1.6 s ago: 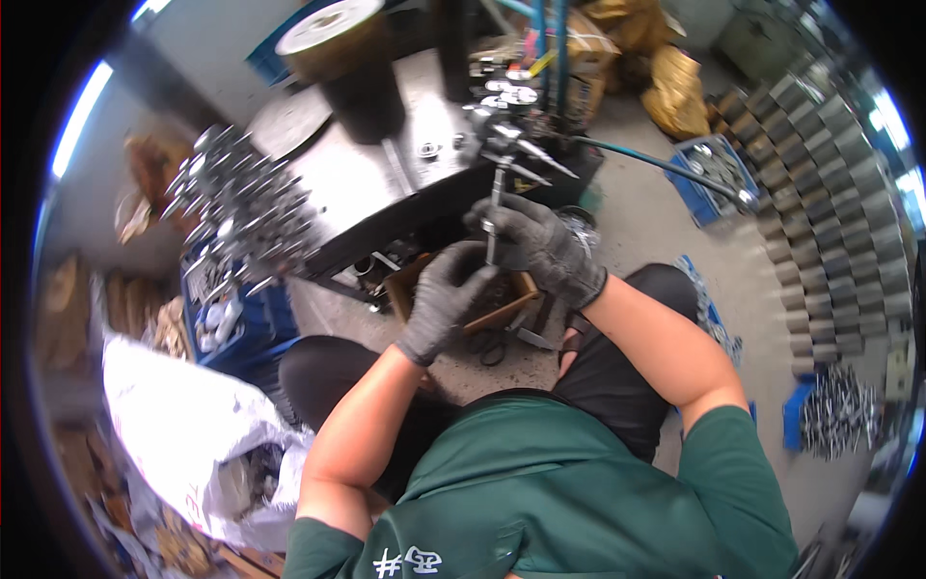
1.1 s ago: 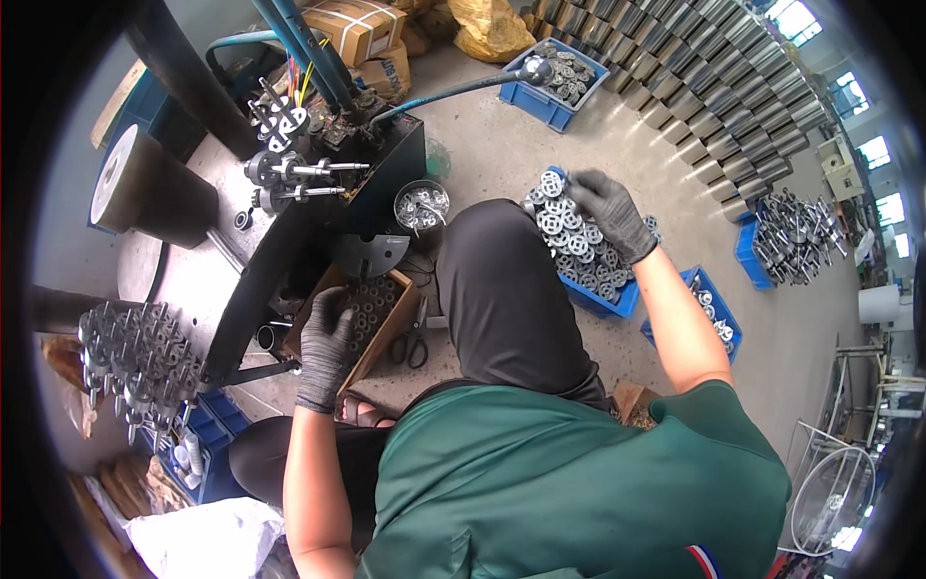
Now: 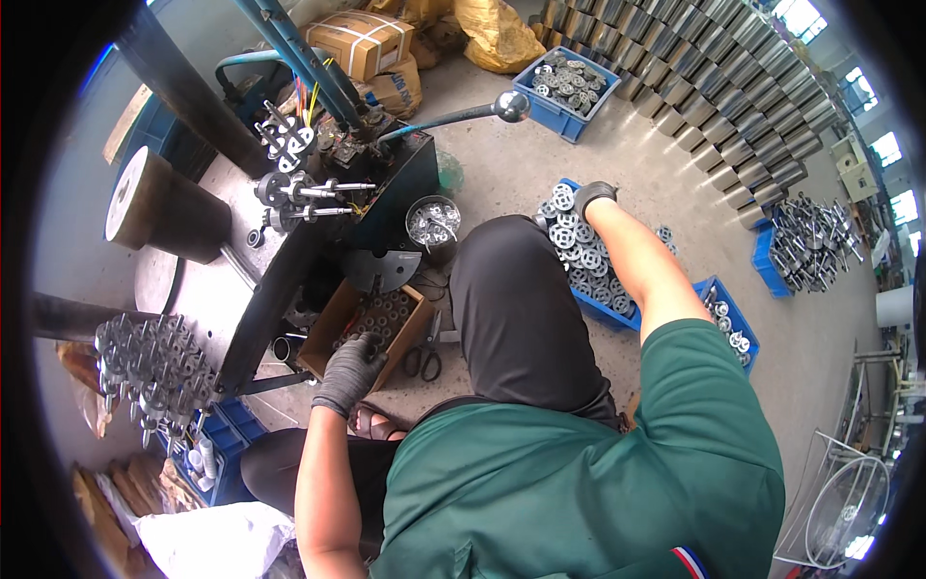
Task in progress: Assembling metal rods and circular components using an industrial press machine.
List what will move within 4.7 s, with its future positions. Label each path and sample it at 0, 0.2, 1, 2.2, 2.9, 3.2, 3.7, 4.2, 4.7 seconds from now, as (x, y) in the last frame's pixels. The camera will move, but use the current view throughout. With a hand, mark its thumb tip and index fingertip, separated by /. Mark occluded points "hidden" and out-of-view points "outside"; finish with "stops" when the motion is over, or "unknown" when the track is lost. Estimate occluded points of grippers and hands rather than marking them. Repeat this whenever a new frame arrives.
steel shaft with collar: hidden hidden hidden hidden hidden hidden (324, 273) (315, 279) (293, 270)
round perforated metal disc: hidden hidden hidden hidden (620, 275) (533, 218) (230, 289) (132, 170) (121, 187)
left hand: (383, 358)/(373, 341) (381, 360)/(372, 342) (386, 363)/(379, 347) (391, 373)/(386, 348) (406, 370)/(396, 351) (411, 349)/(407, 327) (354, 305)/(355, 284) (340, 282)/(342, 275) (311, 277)/(312, 268)
right hand: (585, 205)/(587, 204) (583, 207)/(586, 205) (592, 216)/(617, 215) (582, 238)/(584, 237) (617, 273)/(605, 252) (540, 261)/(523, 172) (261, 306)/(232, 248) (143, 170)/(151, 126) (126, 188)/(134, 157)

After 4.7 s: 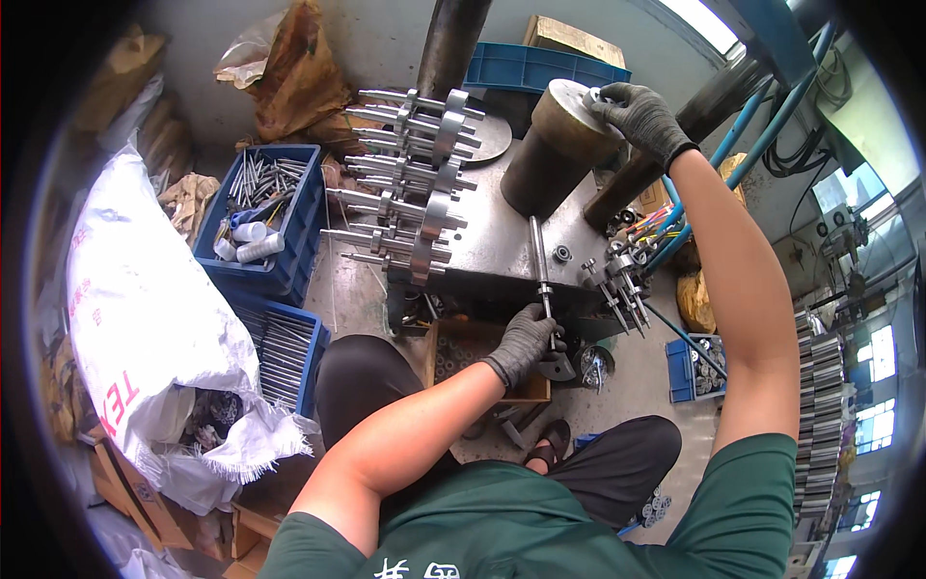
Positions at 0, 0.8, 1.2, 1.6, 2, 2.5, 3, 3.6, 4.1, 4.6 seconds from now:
steel shaft with collar: (547, 297) (529, 291) (528, 200) (560, 16) (583, 20) (604, 27) (605, 33) stops
blue press lever with ball knob: (690, 343) (690, 343) (690, 342) (727, 310) (713, 294) (730, 339) (698, 352) (680, 365) stops
left hand: (554, 319)/(555, 313) (539, 313)/(538, 309) (545, 257)/(540, 223) (581, 57)/(575, 32) (583, 54)/(585, 35) (590, 62)/(592, 42) (599, 75)/(595, 70) stops
right hand: (589, 104)/(601, 97) (713, 334)/(719, 328) (727, 365)/(730, 355) (763, 257)/(791, 238) (756, 234)/(755, 236) (743, 306)/(750, 292) (701, 397)/(699, 376) (676, 421)/(683, 426) stops

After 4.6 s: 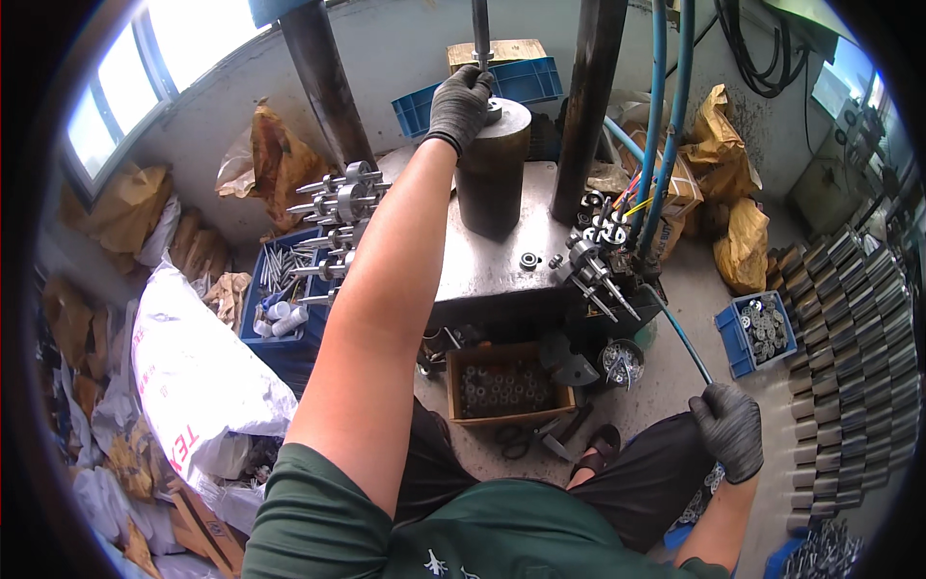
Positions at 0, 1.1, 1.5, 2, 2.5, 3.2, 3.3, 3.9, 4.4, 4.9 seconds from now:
steel shaft with collar: (482, 43) (474, 53) (476, 52) (477, 53) (476, 52) (476, 55) (475, 56) (472, 54) (480, 155) (502, 323)
round perforated metal disc: (491, 111) (491, 111) (491, 111) (491, 111) (491, 111) (491, 111) (491, 111) (483, 109) (522, 218) (504, 336)
blue press lever with ball knob: (687, 345) (713, 278) (686, 350) (687, 347) (690, 341) (690, 333) (690, 327) (700, 242) (697, 249) (710, 256)
left hand: (488, 77)/(488, 82) (474, 68)/(478, 74) (466, 64)/(480, 70) (475, 65)/(483, 78) (475, 69)/(482, 78) (477, 73)/(483, 77) (476, 72)/(482, 77) (486, 72)/(488, 74) (506, 193)/(516, 180) (503, 288)/(509, 307)
right hand: (696, 403)/(707, 405) (740, 212)/(742, 201) (687, 415)/(696, 415) (690, 409)/(702, 410) (708, 398)/(704, 384) (712, 391)/(708, 377) (719, 376)/(716, 361) (724, 150)/(730, 147) (727, 160)/(731, 157) (739, 180)/(742, 176)

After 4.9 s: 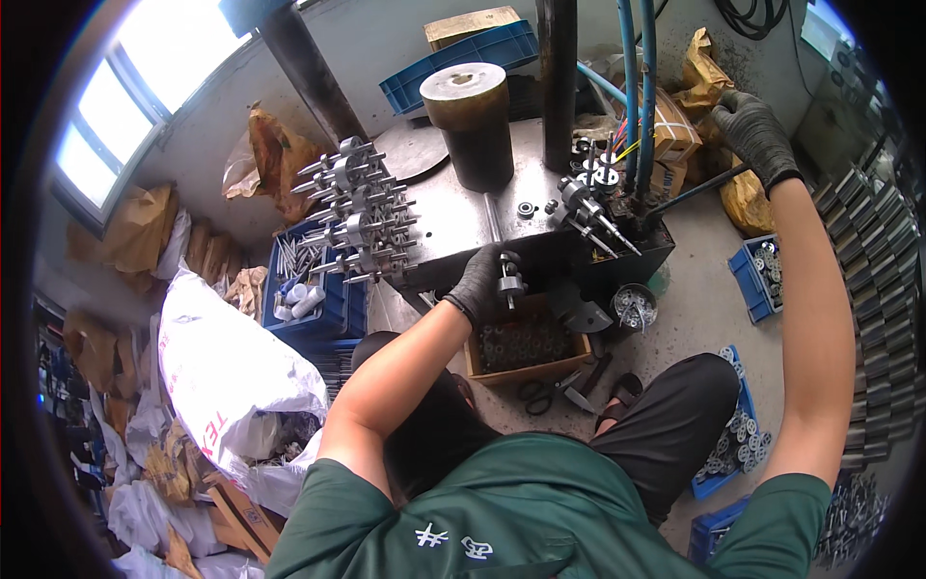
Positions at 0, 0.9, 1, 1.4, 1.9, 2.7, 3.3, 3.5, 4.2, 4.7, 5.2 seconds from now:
steel shaft with collar: (506, 272) (337, 196) (329, 203) (340, 208) (340, 208) hidden hidden hidden hidden hidden hidden
round perforated metal disc: (511, 285) (363, 205) (343, 202) (348, 205) (348, 205) hidden hidden hidden hidden hidden hidden
blue press lever with ball knob: (705, 187) (685, 239) (677, 236) (713, 252) stops
left hand: (504, 239)/(512, 256) (321, 184)/(325, 179) (306, 207)/(312, 200) (306, 232)/(318, 226) (332, 236)/(342, 225) (365, 207)/(343, 152) (366, 200)/(349, 146) (382, 193)/(359, 157) (572, 338)/(577, 320) (567, 353)/(570, 339) (559, 358)/(565, 342)
right hand: (718, 106)/(723, 104) (706, 239)/(708, 218) (698, 233)/(701, 210) (637, 330)/(631, 310) (595, 383)/(589, 371) (583, 393)/(578, 378) (607, 407)/(599, 392) (629, 390)/(621, 375) (622, 299)/(631, 293) (630, 318)/(635, 307) (621, 314)/(620, 301)

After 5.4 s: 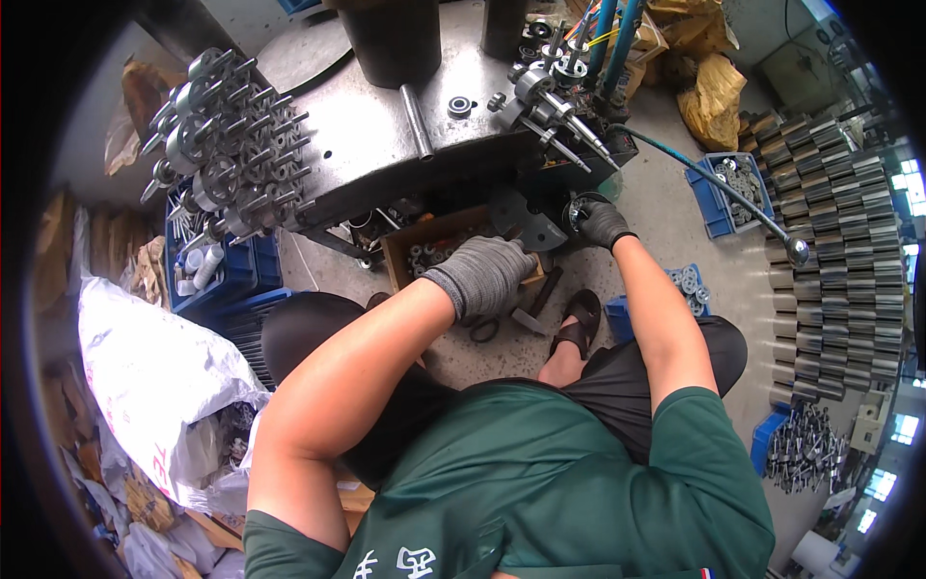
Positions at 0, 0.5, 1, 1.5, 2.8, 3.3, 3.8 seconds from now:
metal circlip pliers: hidden (633, 250) (645, 253) (634, 249) (545, 208) (464, 177) (451, 127)
bunch of small metal retaining clips: hidden hidden hidden hidden (450, 292) (386, 186) (416, 155)
left hand: (519, 291)/(519, 272) (589, 231)/(583, 226) (598, 195)/(611, 198) (583, 229)/(579, 218) (445, 265)/(453, 246) (392, 170)/(391, 163) (382, 120)/(431, 107)
right hand: (577, 221)/(575, 208) (603, 211)/(602, 205) (612, 214)/(607, 206) (620, 210)/(620, 213) (543, 234)/(539, 218) (409, 147)/(406, 135) (438, 138)/(427, 118)

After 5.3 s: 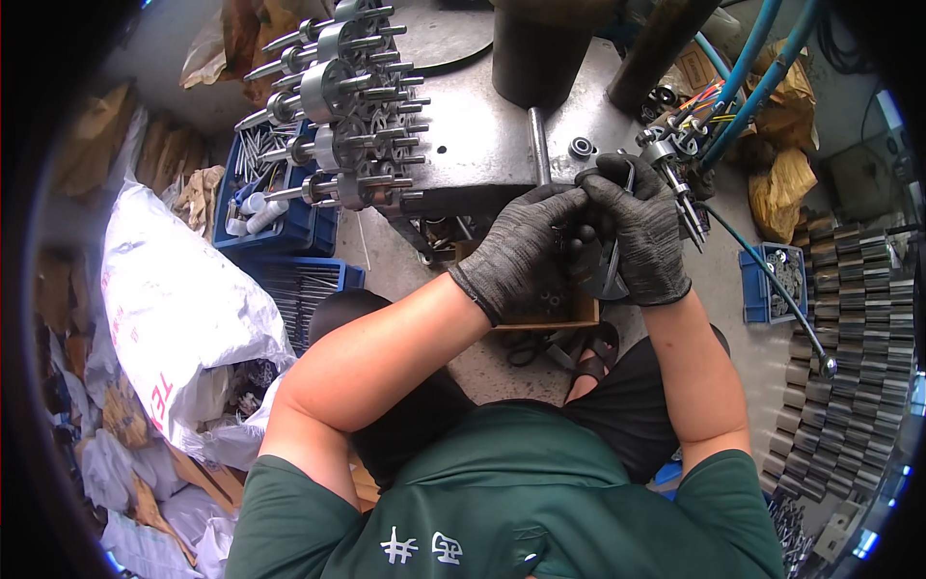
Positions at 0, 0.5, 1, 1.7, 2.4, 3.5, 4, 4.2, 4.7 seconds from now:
metal circlip pliers: (619, 232) (584, 245) (564, 235) (555, 225) (460, 235) (459, 233) (589, 220) (562, 224) (599, 202)
bunch of small metal retaining clips: (569, 234) (497, 238) (480, 245) (497, 244) (539, 239) (538, 230) (505, 209) (514, 218) (543, 240)
left hand: (580, 197)/(589, 198) (512, 199)/(523, 201) (490, 209)/(494, 208) (495, 208)/(510, 201) (545, 203)/(562, 198) (528, 193)/(559, 190) (531, 196)/(536, 172) (532, 189)/(545, 178) (542, 207)/(562, 201)
right hand: (594, 178)/(594, 164) (596, 235)/(555, 220) (588, 262)/(578, 206) (541, 259)/(530, 223) (464, 257)/(462, 235) (473, 253)/(479, 236) (548, 226)/(558, 197) (548, 239)/(551, 205) (567, 223)/(572, 204)

